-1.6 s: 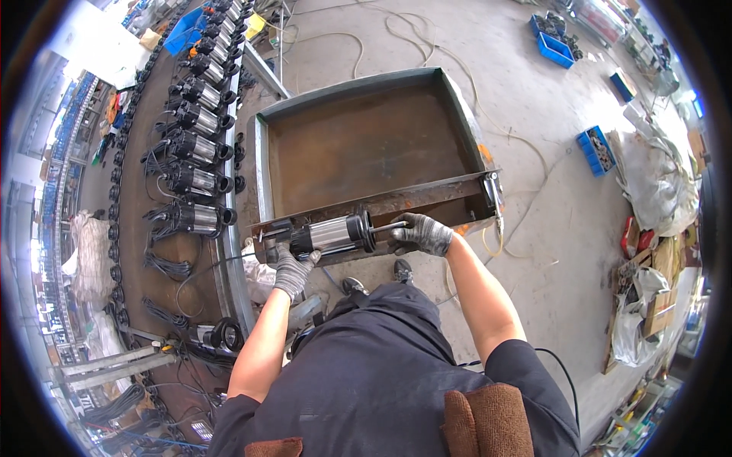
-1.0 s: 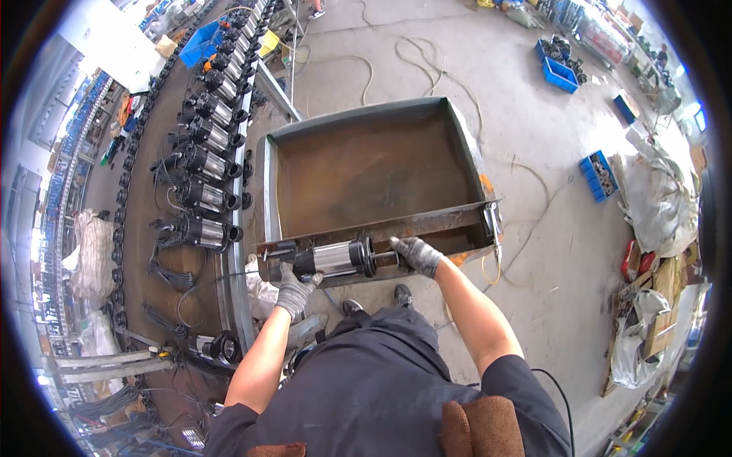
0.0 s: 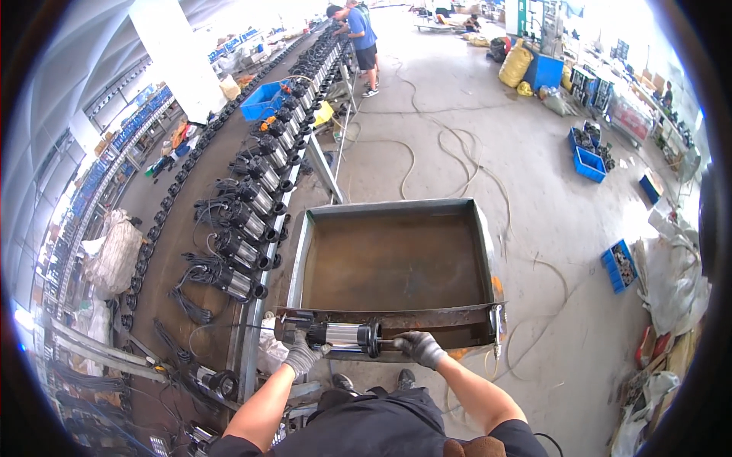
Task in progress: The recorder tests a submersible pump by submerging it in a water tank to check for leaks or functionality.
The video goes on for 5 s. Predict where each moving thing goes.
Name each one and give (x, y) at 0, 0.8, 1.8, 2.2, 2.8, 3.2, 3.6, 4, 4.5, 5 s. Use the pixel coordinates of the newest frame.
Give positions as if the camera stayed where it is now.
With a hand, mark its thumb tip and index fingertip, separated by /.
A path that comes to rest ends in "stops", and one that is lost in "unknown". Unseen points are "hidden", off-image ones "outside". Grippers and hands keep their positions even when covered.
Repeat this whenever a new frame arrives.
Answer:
black and silver submersible pump: (343, 335) (347, 333) (343, 332) (346, 333) (348, 333) (345, 333) (349, 334) (356, 336) (363, 336) (369, 338)
air hose with metal nozzle: (496, 323) (496, 323) (499, 311) (440, 355) (417, 358) (421, 355) (499, 320) stops
left hand: (330, 347)/(310, 328) (331, 346)/(315, 329) (329, 344)/(314, 323) (329, 343)/(314, 322) (324, 341)/(314, 323) (324, 341)/(313, 326) (306, 339)/(301, 332) (284, 327)/(286, 317) (287, 319)/(287, 317) (293, 324)/(296, 327)
right hand: (395, 342)/(398, 336) (401, 330)/(397, 338) (491, 306)/(503, 306) (438, 330)/(435, 330) (422, 331)/(414, 336) (423, 333)/(418, 336) (503, 324)/(508, 305) (496, 300)/(508, 295) (367, 312)/(373, 306) (365, 313)/(373, 313)

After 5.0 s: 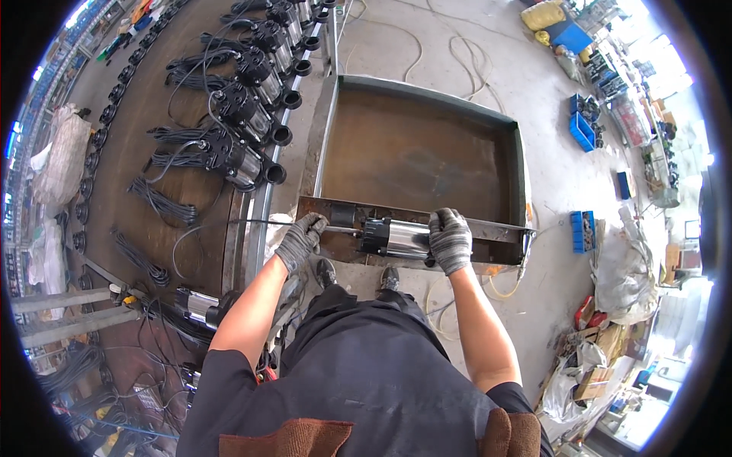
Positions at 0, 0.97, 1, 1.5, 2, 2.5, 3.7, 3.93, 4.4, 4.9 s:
black and silver submersible pump: (406, 240) (406, 239) (407, 239) (398, 237) (393, 235) (393, 234) (391, 233) (396, 236) stops
air hose with metal nozzle: (526, 247) (526, 247) (526, 247) (526, 247) (526, 247) (526, 247) (526, 247) (526, 245) (487, 224) (293, 225)
left hand: (326, 222)/(326, 224) (329, 236)/(334, 216) (328, 235)/(334, 216) (325, 230)/(331, 222) (321, 225)/(332, 212) (323, 222)/(323, 213) (313, 219)/(312, 213) (297, 226)/(295, 217) (384, 239)/(374, 215) (279, 205)/(290, 223)
right hand: (433, 216)/(437, 217) (434, 216)/(439, 218) (435, 216)/(439, 218) (430, 218)/(435, 222) (431, 213)/(432, 217) (429, 213)/(430, 216) (427, 215)/(431, 214) (513, 247)/(517, 247) (466, 257)/(466, 253) (418, 234)/(421, 225)

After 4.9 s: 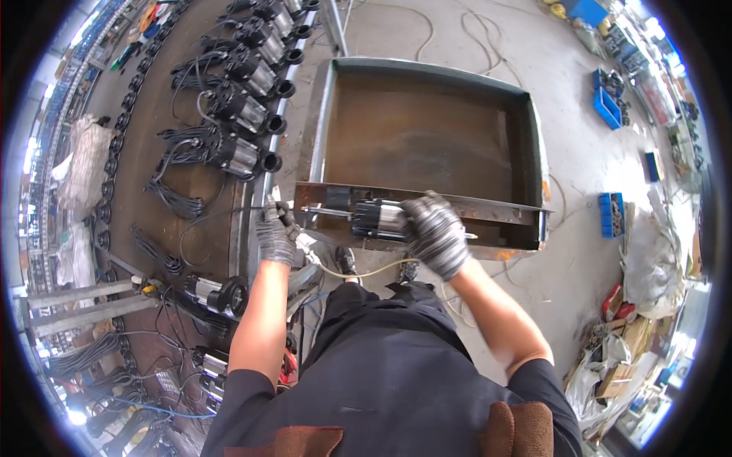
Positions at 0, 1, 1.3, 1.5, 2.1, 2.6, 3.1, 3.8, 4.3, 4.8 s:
black and silver submersible pump: (391, 221) (397, 221) (398, 220) (396, 221) (405, 221) (405, 221) (403, 217) (447, 151) (421, 156) (417, 156)
air hose with metal nozzle: (281, 211) (304, 214) (301, 214) (299, 215) (538, 232) (538, 225) (546, 225) stops
left hand: (271, 193)/(283, 210) (308, 193)/(310, 205) (305, 198)/(309, 205) (295, 192)/(305, 206) (459, 232)/(462, 231) (284, 231)/(283, 223) (277, 225)/(275, 220) (346, 163)/(332, 170) (336, 164)/(329, 171) (335, 164)/(327, 171)
right hand: (405, 216)/(407, 206) (416, 202)/(424, 198) (415, 205)/(422, 200) (421, 208)/(421, 200) (538, 254)/(539, 251) (533, 228)/(538, 226) (439, 208)/(440, 208) (470, 143)/(473, 138) (444, 149)/(447, 138) (474, 174)/(472, 169)

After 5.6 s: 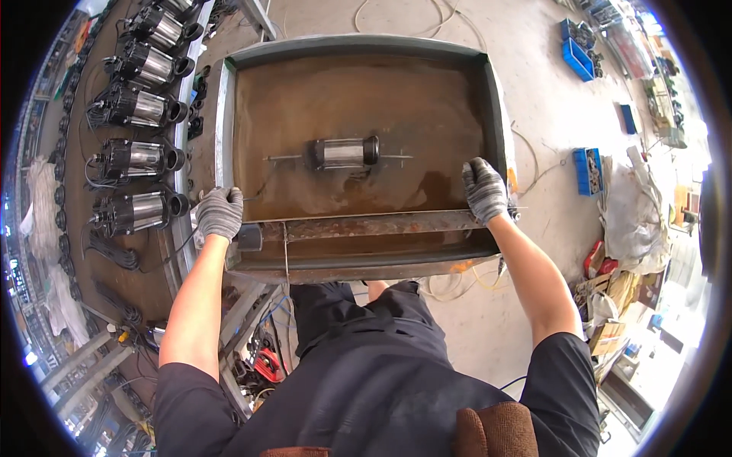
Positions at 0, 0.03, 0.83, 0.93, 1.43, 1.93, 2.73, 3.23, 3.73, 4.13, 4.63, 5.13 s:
black and silver submersible pump: (343, 153) (343, 153) (343, 153) (343, 153) (343, 153) (343, 153) (343, 153) (365, 154) (357, 167) (352, 170) (354, 173) (321, 182)
left hand: (237, 187)/(231, 194) (237, 187)/(230, 194) (234, 188)/(227, 197) (234, 188)/(227, 197) (235, 188)/(228, 195) (237, 187)/(230, 193) (261, 174)/(259, 167) (366, 149)/(365, 146) (347, 164)/(339, 162) (338, 171)/(330, 168) (339, 172)/(330, 171) (311, 192)/(288, 204)
right hand: (467, 167)/(470, 163) (466, 167)/(470, 162) (470, 166)/(472, 167) (470, 166)/(473, 167) (470, 166)/(472, 168) (470, 171)/(474, 170) (466, 171)/(469, 173) (462, 173)/(466, 178) (462, 172)/(465, 175) (463, 172)/(465, 174) (464, 172)/(466, 175) (446, 180)/(448, 174)

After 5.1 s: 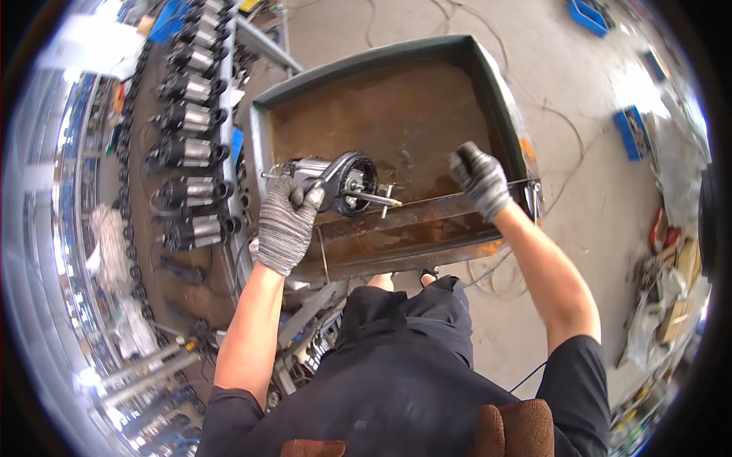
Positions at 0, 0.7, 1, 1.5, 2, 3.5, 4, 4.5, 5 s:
black and silver submersible pump: (324, 183) (335, 249) (347, 256) stops
metal T-handle rod with air valve tip: (376, 199) (412, 244) (424, 242) (426, 244) (432, 248) (430, 247) (439, 243) (435, 245) (530, 216)
metal T-handle plug rod: (272, 176) (272, 176) (272, 176) (293, 267) (296, 266) (297, 264) (294, 265) (276, 254) (284, 242)
left hand: (319, 193)/(300, 204) (389, 262)/(376, 266) (396, 269)/(383, 271) (288, 277)/(290, 258) (292, 253)/(297, 257) (290, 249)/(297, 256) (285, 254)/(289, 257) (259, 248)/(268, 260) (274, 235)/(276, 234)
right hand: (444, 162)/(449, 157) (419, 246)/(419, 242) (435, 245)/(428, 239) (430, 239)/(433, 248) (434, 241)/(429, 236) (434, 235)/(434, 244) (436, 260)/(432, 250) (434, 249)/(435, 248) (529, 222)/(533, 211)

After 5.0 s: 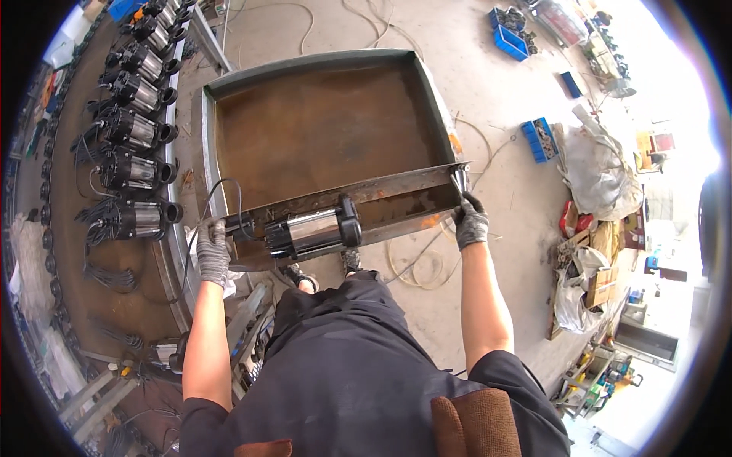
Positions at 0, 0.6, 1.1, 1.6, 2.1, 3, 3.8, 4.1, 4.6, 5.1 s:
black and silver submersible pump: (313, 231) (354, 221) (378, 205) (381, 203) (342, 221) (157, 315) stops
black and silver submersible pump: (140, 219) (140, 219) (140, 219) (140, 219) (140, 219) (140, 219) (145, 215) (163, 240) (307, 222) (308, 224)
left hand: (220, 222)/(220, 222) (246, 225)/(267, 231) (311, 201)/(331, 202) (305, 202)/(325, 191) (175, 258)/(194, 253) (62, 318)/(60, 320) (91, 214)/(108, 214) (100, 257)/(125, 249) (226, 230)/(235, 234) (272, 254)/(265, 255)
right hand: (460, 198)/(461, 190) (416, 200)/(415, 198) (403, 209)/(401, 205) (412, 201)/(414, 196) (393, 200)/(390, 190) (166, 307)/(172, 301) (228, 268)/(233, 270) (240, 252)/(242, 246) (340, 211)/(330, 200) (330, 212)/(338, 202)

